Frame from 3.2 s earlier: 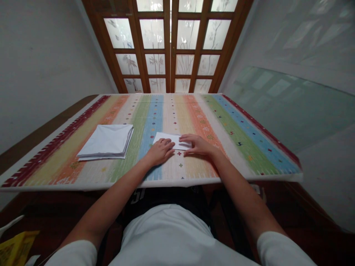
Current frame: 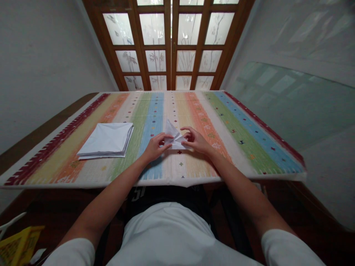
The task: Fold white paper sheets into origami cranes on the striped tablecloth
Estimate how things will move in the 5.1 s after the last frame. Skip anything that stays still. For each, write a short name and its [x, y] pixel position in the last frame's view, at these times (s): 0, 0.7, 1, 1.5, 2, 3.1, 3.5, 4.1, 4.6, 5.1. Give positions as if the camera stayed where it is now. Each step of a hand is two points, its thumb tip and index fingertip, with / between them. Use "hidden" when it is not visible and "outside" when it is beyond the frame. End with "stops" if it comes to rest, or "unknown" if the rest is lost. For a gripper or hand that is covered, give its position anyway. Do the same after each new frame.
folded white origami paper: [175, 137] [181, 145] [181, 145] [183, 146] [175, 137] [176, 145] stops
left hand: [172, 145]/[173, 140] [174, 149]/[181, 141] [174, 149]/[183, 143] [173, 150]/[177, 148] [169, 143]/[169, 141] [170, 153]/[171, 152] [176, 153]/[173, 154] [173, 148]/[173, 149] [173, 153]/[172, 153] [171, 150]/[173, 140]
right hand: [180, 143]/[178, 134] [179, 142]/[178, 139] [180, 147]/[176, 139] [183, 138]/[180, 137] [184, 135]/[183, 136] [182, 154]/[182, 149] [179, 146]/[179, 147] [178, 145]/[178, 140] [179, 148]/[176, 139] [181, 143]/[178, 142]

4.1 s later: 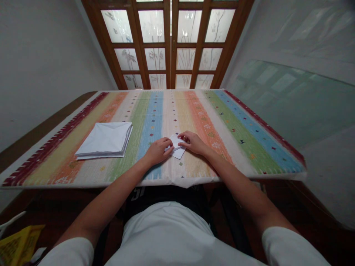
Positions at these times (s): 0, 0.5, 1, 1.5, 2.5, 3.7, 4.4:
left hand: [172, 148]/[172, 149] [173, 152]/[172, 153] [171, 150]/[172, 139] [172, 150]/[174, 145] [172, 151]/[172, 146] [173, 153]/[175, 150] [175, 148]/[174, 149]
right hand: [178, 145]/[177, 140] [179, 147]/[176, 139] [181, 142]/[177, 141] [180, 144]/[177, 146] [179, 148]/[179, 143] [186, 145]/[184, 146] [182, 147]/[181, 145]

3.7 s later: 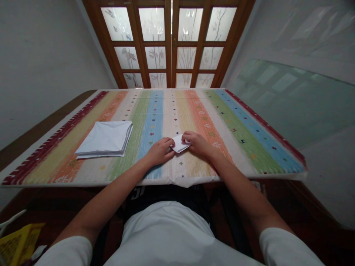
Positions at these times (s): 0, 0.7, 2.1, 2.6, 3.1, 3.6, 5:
left hand: [173, 152]/[175, 149] [175, 147]/[174, 148] [174, 147]/[178, 144] [170, 143]/[174, 142] [176, 154]/[175, 144] [178, 154]/[176, 139] [172, 145]/[176, 137]
right hand: [186, 145]/[184, 146] [182, 146]/[182, 145] [182, 142]/[180, 143] [183, 142]/[181, 140] [183, 140]/[185, 144] [184, 136]/[186, 139] [180, 138]/[182, 133]

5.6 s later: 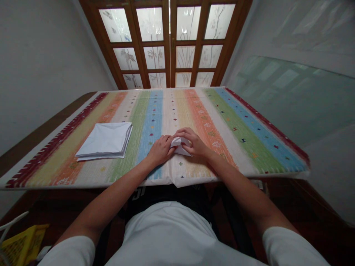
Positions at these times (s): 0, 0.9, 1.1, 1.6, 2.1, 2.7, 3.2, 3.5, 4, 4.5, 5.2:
folded white origami paper: [179, 146] [179, 144] [180, 146] [181, 145] [180, 145] [177, 147] [177, 148] [178, 149] [176, 149] [173, 151] [173, 140]
left hand: [174, 147]/[176, 140] [168, 146]/[174, 138] [171, 149]/[176, 138] [174, 148]/[176, 137] [171, 146]/[177, 136] [170, 142]/[177, 136] [174, 151]/[178, 142] [172, 148]/[175, 147] [170, 147]/[173, 144] [169, 140]/[174, 137] [170, 145]/[168, 134]
right hand: [181, 144]/[173, 139] [181, 139]/[180, 132] [185, 142]/[180, 137] [186, 141]/[182, 139] [183, 139]/[182, 138] [176, 145]/[174, 137] [182, 142]/[178, 143] [182, 145]/[178, 146] [182, 145]/[176, 143] [175, 149]/[172, 141] [178, 145]/[179, 142]

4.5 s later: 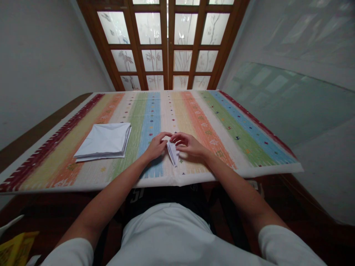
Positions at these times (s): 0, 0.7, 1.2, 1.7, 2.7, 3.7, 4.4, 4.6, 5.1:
folded white origami paper: [172, 151] [172, 141] [176, 144] [176, 144] [175, 141] [177, 142] [177, 146] stops
left hand: [168, 141]/[173, 138] [169, 146]/[167, 136] [172, 152]/[173, 145] [173, 153]/[173, 143] [175, 151]/[172, 137] [169, 146]/[174, 138] [169, 141]/[175, 136] stops
right hand: [175, 150]/[171, 142] [177, 146]/[178, 143] [180, 142]/[179, 138] [180, 139]/[180, 140] [176, 137]/[177, 138] [178, 139]/[178, 132] [178, 143]/[177, 137] [176, 143]/[177, 139] [176, 142]/[173, 144]

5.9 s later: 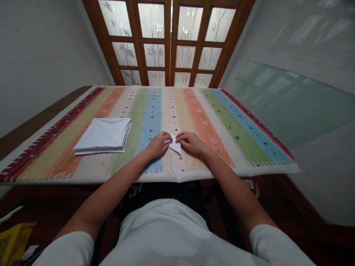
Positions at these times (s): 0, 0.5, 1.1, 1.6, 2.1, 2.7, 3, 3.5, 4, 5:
folded white origami paper: [175, 146] [173, 145] [173, 143] [172, 142] [172, 139] [171, 135] [171, 135] [171, 134] [172, 137] [174, 140]
left hand: [169, 143]/[173, 143] [165, 149]/[170, 145] [166, 140]/[166, 140] [168, 140]/[166, 141] [168, 135]/[163, 134] [169, 133]/[169, 138] [166, 134]/[169, 136] [165, 132]/[165, 131] [168, 135]/[166, 128] [167, 144]/[171, 144]
right hand: [180, 142]/[175, 145] [179, 148]/[176, 148] [177, 138]/[178, 141] [177, 141]/[179, 140] [175, 135]/[178, 133] [172, 136]/[168, 135] [177, 133]/[173, 133] [175, 138]/[172, 134] [174, 134]/[176, 124] [177, 141]/[176, 142]

